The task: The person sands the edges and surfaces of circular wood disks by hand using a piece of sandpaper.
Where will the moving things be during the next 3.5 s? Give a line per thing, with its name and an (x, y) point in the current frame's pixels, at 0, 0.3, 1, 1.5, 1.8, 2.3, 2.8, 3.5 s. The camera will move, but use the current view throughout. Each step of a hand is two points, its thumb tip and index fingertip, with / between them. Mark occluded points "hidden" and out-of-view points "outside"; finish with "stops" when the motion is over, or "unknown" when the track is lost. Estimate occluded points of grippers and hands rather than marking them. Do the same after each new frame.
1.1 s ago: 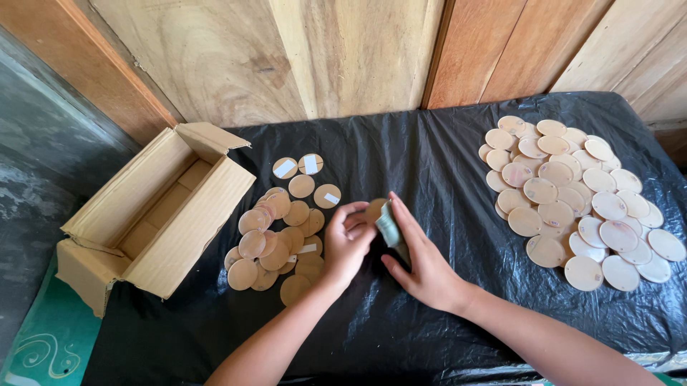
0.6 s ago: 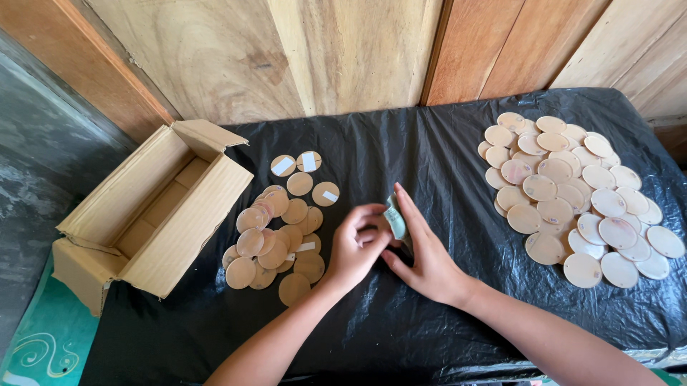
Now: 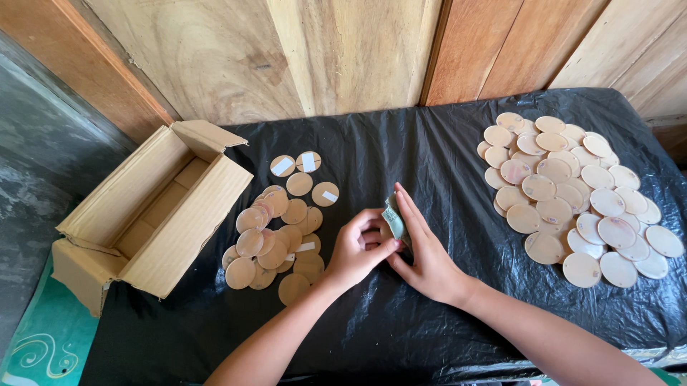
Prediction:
round wood disk: (386, 232) (376, 211) (396, 241) (376, 214) (390, 238) (396, 239) (395, 241) (390, 233)
left hand: (399, 242)/(392, 211) (377, 225)/(371, 201) (396, 234)/(389, 218) (378, 228)/(375, 207) (386, 235)/(382, 209) (402, 241)/(394, 223) (395, 232)/(393, 216) (398, 243)/(394, 220)
right hand: (386, 253)/(397, 192) (378, 265)/(391, 198) (386, 254)/(401, 191) (380, 264)/(393, 197) (381, 260)/(399, 194) (383, 260)/(404, 190) (383, 260)/(403, 191) (394, 254)/(404, 191)

